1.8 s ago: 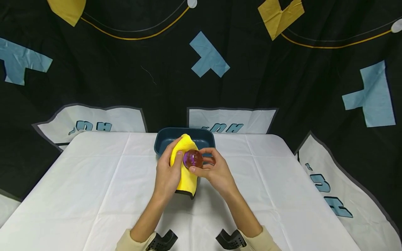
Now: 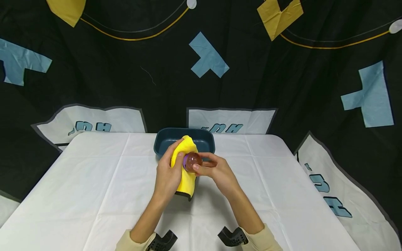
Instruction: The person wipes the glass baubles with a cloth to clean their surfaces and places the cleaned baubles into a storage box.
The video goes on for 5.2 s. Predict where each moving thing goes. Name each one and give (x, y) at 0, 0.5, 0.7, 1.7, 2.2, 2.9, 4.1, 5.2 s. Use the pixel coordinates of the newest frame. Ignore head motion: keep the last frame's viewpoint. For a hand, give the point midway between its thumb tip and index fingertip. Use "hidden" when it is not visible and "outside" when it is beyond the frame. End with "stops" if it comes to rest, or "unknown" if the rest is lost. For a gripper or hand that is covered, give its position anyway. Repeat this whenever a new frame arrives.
yellow cloth with black trim: (185, 167) (184, 168) (184, 168) (139, 173) (121, 182) (114, 183) stops
purple glass bauble: (192, 162) (192, 164) (192, 164) (194, 162) (194, 162) (194, 162) (189, 143) (185, 145)
left hand: (184, 146) (184, 146) (183, 146) (127, 154) (105, 165) (120, 148) (185, 138) (182, 140)
right hand: (195, 159) (194, 162) (194, 162) (197, 158) (197, 160) (197, 162) (194, 140) (188, 141)

